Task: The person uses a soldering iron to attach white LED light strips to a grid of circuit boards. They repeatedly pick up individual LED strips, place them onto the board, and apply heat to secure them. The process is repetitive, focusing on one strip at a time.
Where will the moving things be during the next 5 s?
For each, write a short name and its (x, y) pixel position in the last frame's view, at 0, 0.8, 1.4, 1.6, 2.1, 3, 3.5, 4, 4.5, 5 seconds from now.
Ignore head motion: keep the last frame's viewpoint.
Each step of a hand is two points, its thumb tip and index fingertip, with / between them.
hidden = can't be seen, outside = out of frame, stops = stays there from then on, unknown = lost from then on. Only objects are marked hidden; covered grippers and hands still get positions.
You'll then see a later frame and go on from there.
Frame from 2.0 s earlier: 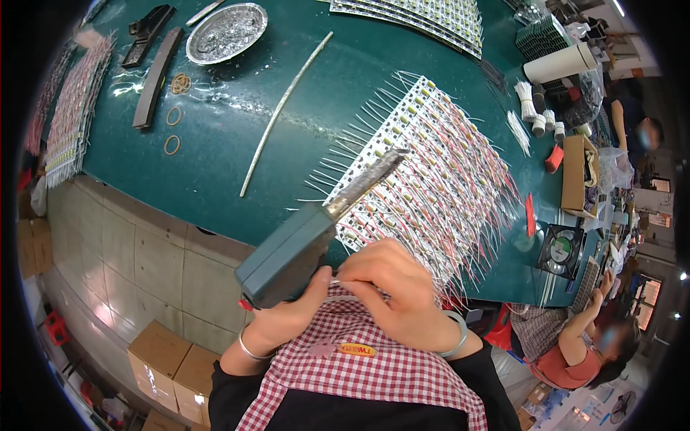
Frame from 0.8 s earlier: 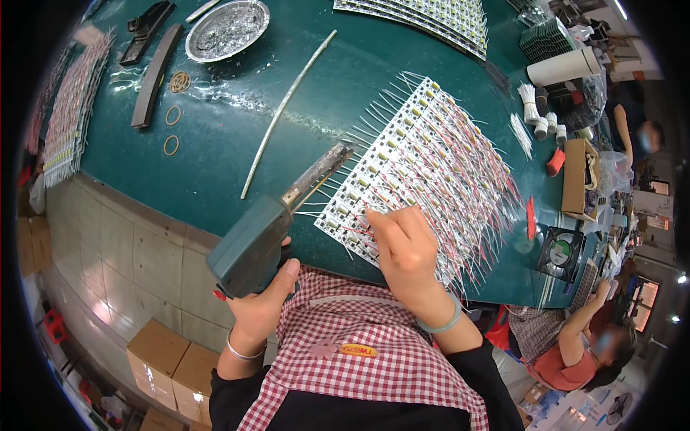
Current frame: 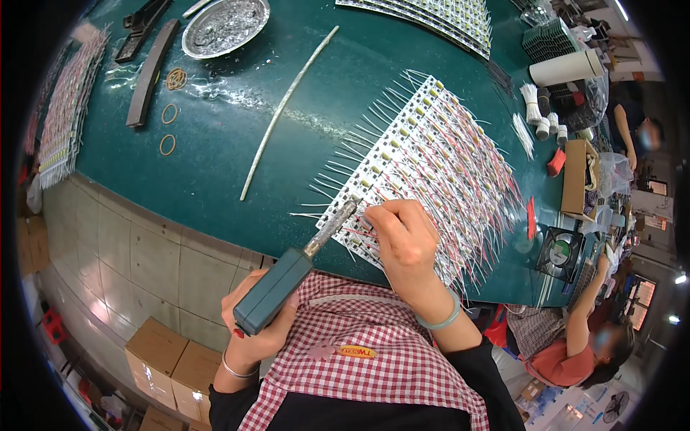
dark green soldering gun: (288, 274) (293, 270) (290, 277) (289, 275) (277, 281) (287, 283) (276, 285) (271, 289) (274, 293) (280, 292)
small bunch of red wires: (362, 214) (363, 213) (364, 212) (364, 212) (356, 230) (352, 224) (352, 224) (353, 228) (346, 236) (346, 233)
left hand: (293, 298)/(285, 284) (294, 294)/(288, 279) (291, 300)/(286, 288) (292, 300)/(286, 285) (285, 305)/(278, 291) (287, 305)/(280, 291) (282, 309)/(275, 299) stops
right hand: (381, 221)/(374, 211) (381, 224)/(375, 210) (385, 225)/(374, 210) (383, 222)/(374, 210) (373, 235)/(368, 225) (367, 231)/(363, 222) (367, 232)/(363, 222) (370, 231)/(368, 226) (355, 240)/(356, 234) (356, 238)/(355, 233)

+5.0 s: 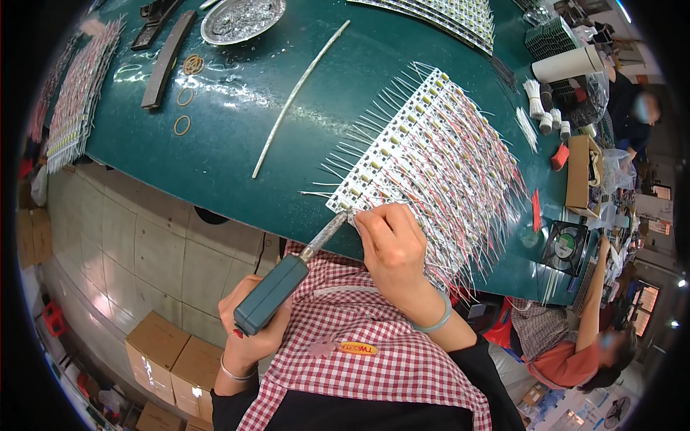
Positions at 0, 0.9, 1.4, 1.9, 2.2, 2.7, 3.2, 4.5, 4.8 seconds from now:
dark green soldering gun: (285, 277) (269, 282) (270, 278) (262, 259) (238, 231) (104, 159) (172, 30) (170, 103) (163, 119)
left hand: (285, 298)/(278, 287) (276, 308)/(267, 292) (278, 302)/(272, 290) (275, 287)/(263, 267) (264, 262)/(237, 228) (140, 185)/(114, 159) (187, 63)/(164, 72) (203, 133)/(177, 117) (197, 147)/(173, 129)
right hand: (364, 223)/(363, 217) (358, 225)/(359, 218) (362, 221)/(365, 220) (362, 226)/(366, 226) (483, 193)/(488, 191) (507, 111)/(510, 100) (496, 85)/(497, 73) (509, 96)/(508, 95) (495, 99)/(494, 97)

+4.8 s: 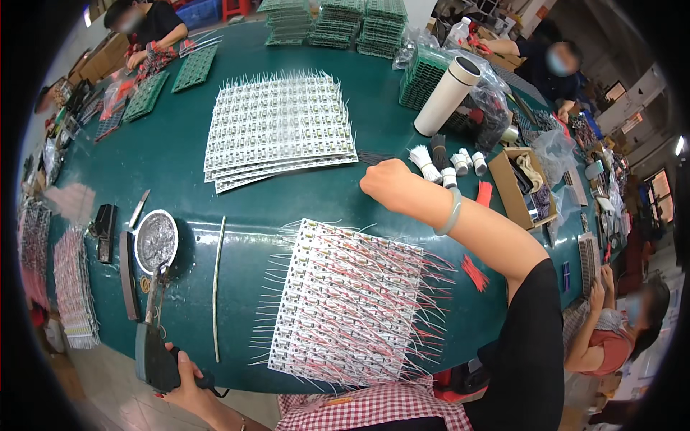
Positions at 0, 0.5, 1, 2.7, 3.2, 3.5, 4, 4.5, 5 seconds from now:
dark green soldering gun: (152, 340) (155, 343) (172, 338) (286, 279) (280, 284) (274, 287) (277, 293) stops
small bunch of black wires: (369, 164) hidden hidden (323, 233) (322, 234) (321, 233) (320, 245) stops
left hand: (180, 352)/(160, 343) (182, 355)/(164, 347) (202, 351)/(173, 336) (290, 303)/(282, 297) (286, 305)/(278, 295) (286, 310)/(274, 299) (287, 316)/(275, 305) stops
right hand: (385, 193)/(383, 194) (387, 198)/(383, 195) (400, 207)/(395, 200) (339, 249)/(328, 231) (339, 249)/(330, 232) (340, 248)/(329, 231) (338, 257)/(328, 239) stops

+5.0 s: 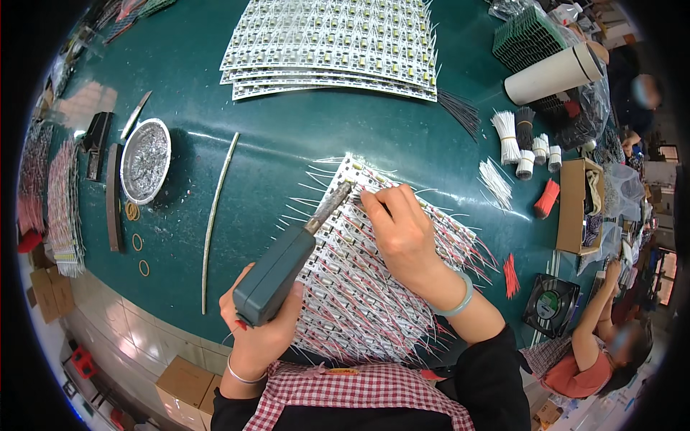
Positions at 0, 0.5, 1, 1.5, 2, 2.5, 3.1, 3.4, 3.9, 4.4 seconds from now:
dark green soldering gun: (289, 254) (291, 252) (297, 251) (110, 243) (284, 251) (300, 248) (73, 304) (130, 254) (230, 274) (283, 268)
small bunch of black wires: (359, 194) (359, 194) (359, 195) (358, 194) (355, 195) (353, 195) (351, 196) (357, 193) (355, 210) (351, 210)
left hand: (294, 285)/(285, 274) (296, 285)/(286, 273) (301, 284)/(291, 268) (131, 261)/(120, 257) (296, 292)/(277, 268) (302, 280)/(293, 273) (93, 281)/(83, 278) (162, 270)/(147, 259) (250, 303)/(228, 284) (291, 302)/(279, 286)

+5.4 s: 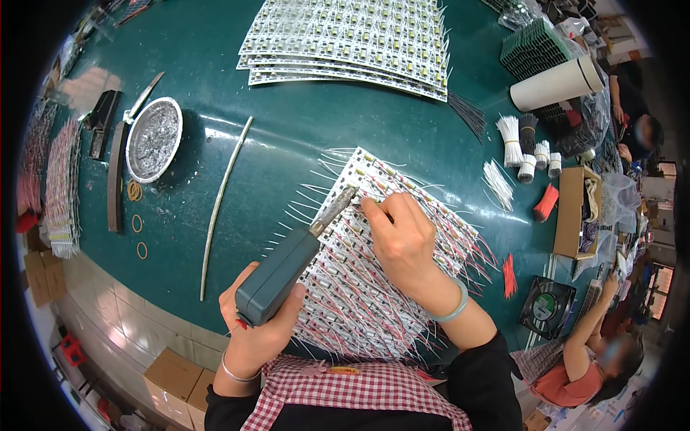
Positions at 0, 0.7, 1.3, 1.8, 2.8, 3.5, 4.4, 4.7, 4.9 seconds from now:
dark green soldering gun: (291, 256) (300, 252) (293, 256) (277, 257) (249, 267) (292, 269) (248, 271) (241, 264) (228, 261)
small bunch of black wires: (359, 200) (359, 201) (358, 201) (357, 202) (353, 215) (352, 213) hidden hidden hidden
left hand: (298, 287)/(289, 275) (301, 284)/(293, 273) (297, 285)/(290, 275) (282, 284)/(269, 271) (263, 300)/(245, 280) (292, 296)/(284, 288) (264, 299)/(247, 281) (256, 290)/(240, 275) (248, 286)/(232, 268)

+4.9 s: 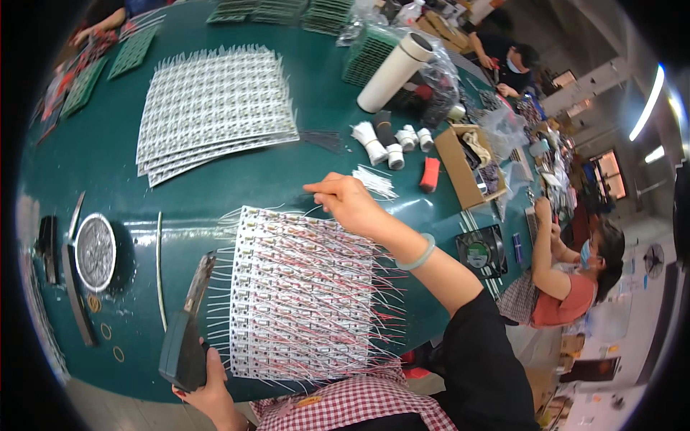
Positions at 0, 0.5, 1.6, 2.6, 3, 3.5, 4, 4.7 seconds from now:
dark green soldering gun: (185, 333) (184, 336) (224, 337) (235, 335) (224, 345) (220, 347) (228, 348) (236, 349)
small bunch of black wires: hidden hidden (262, 271) (260, 272) (259, 272) (260, 279) (259, 285) (258, 286)
left hand: (209, 348)/(191, 338) (209, 352)/(191, 340) (248, 363)/(232, 354) (246, 356)/(237, 351) (242, 361)/(230, 355) (241, 366)/(226, 357) (244, 368)/(233, 361) (246, 368)/(238, 366)
right hand: (318, 198)/(306, 192) (318, 208)/(317, 205) (282, 279)/(268, 271) unknown

